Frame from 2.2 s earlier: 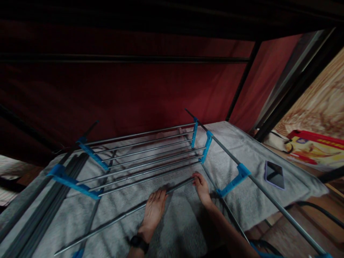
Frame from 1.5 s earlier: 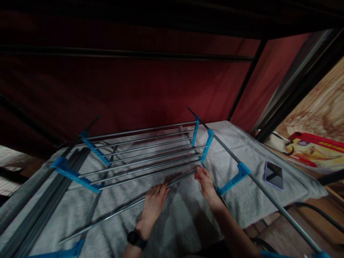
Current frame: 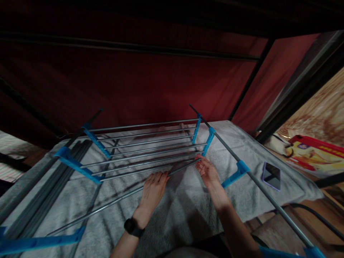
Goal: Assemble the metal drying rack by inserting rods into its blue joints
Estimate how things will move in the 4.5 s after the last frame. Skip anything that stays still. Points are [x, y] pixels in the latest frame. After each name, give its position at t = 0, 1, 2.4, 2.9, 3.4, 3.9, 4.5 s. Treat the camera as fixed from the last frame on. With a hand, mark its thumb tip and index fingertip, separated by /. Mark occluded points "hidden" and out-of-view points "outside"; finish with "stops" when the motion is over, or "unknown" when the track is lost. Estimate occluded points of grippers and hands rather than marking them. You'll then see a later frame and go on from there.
long silver metal rod: [132, 193] [137, 191] [137, 176] [136, 176] [130, 178] [131, 177] [128, 176]
left hand: [167, 179]/[168, 174] [163, 182]/[170, 175] [166, 169]/[171, 162] [165, 165]/[170, 158] [163, 164]/[167, 157] [163, 163]/[167, 156] [162, 161]/[167, 152]
right hand: [201, 161]/[200, 157] [202, 164]/[202, 160] [206, 153]/[206, 151] [210, 144]/[213, 136] [205, 140]/[207, 139] stops

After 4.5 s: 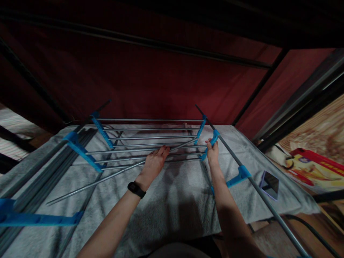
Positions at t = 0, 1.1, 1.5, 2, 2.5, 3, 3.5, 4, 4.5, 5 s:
long silver metal rod: [130, 168] [130, 162] [138, 157] [141, 155] [141, 152] [138, 147] [139, 142] [138, 140] [140, 139] [152, 143]
left hand: [163, 157]/[170, 149] [168, 153]/[176, 146] [174, 151]/[181, 144] [177, 150]/[184, 143] [178, 148]/[184, 142] [178, 146]/[184, 140] [178, 142]/[184, 138] [180, 141]/[183, 139] [177, 141]/[183, 137] [172, 142]/[176, 139]
right hand: [208, 142]/[209, 141] [211, 140]/[211, 137] [211, 140]/[211, 138] [211, 140]/[211, 138] [211, 140]/[211, 138] [211, 140]/[211, 138] [211, 140]/[211, 138] [211, 141]/[211, 138] [210, 143]/[213, 137] [199, 153]/[199, 143]

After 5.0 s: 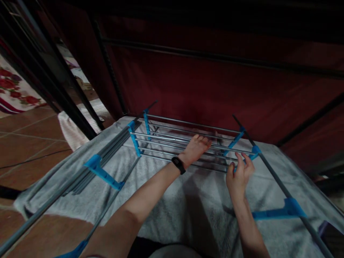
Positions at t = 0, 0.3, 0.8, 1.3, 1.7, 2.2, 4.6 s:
left hand: [205, 146]/[209, 144] [201, 146]/[202, 146] [191, 147]/[195, 142] [151, 145]/[147, 145] [139, 137]/[136, 138] [140, 134]/[133, 137] [136, 130]/[136, 132]
right hand: [232, 165]/[235, 154] [225, 159]/[224, 148] [222, 153]/[218, 145] [222, 154]/[218, 146] [222, 154]/[218, 146] [175, 151]/[167, 142] [133, 131]/[136, 131]

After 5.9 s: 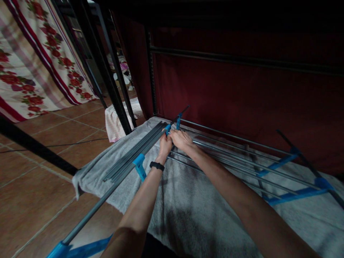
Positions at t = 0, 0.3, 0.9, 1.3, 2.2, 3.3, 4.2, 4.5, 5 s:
right hand: [171, 135]/[171, 136] [170, 135]/[171, 135] [170, 135]/[171, 136] [173, 136]/[174, 136] [173, 136]/[174, 136] [204, 148]/[205, 149] [214, 150]/[214, 151] [217, 152]/[219, 153] [217, 152]/[219, 153]

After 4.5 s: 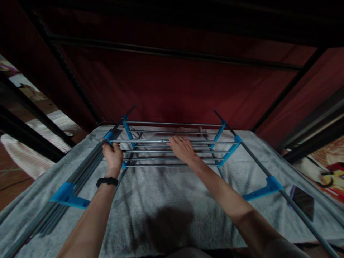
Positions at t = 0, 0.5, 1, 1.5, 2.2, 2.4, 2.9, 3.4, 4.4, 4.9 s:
left hand: [115, 143]/[115, 142] [116, 143]/[115, 141] [117, 143]/[116, 142] [116, 153]/[109, 144] [114, 155]/[108, 144] [119, 151]/[111, 143] [113, 140]/[115, 141] [111, 138]/[115, 144] stops

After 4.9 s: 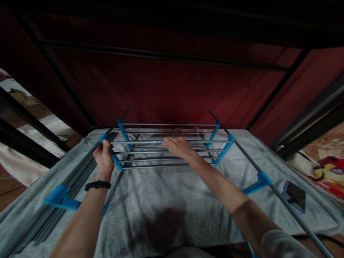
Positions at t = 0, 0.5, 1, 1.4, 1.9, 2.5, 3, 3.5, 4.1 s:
left hand: [106, 141]/[110, 146] [103, 144]/[108, 143] [156, 157]/[156, 146] [181, 147]/[184, 140] [177, 145]/[183, 140] [178, 144]/[183, 140] [180, 144]/[183, 140] [181, 146]/[180, 141] [178, 146]/[173, 144]
right hand: [163, 146]/[166, 145] [181, 149]/[175, 143] [226, 154]/[234, 148] [226, 144]/[228, 139] [225, 144]/[227, 139] [226, 144]/[226, 140] [226, 144]/[225, 141] [225, 145]/[226, 143] [224, 144]/[226, 144]

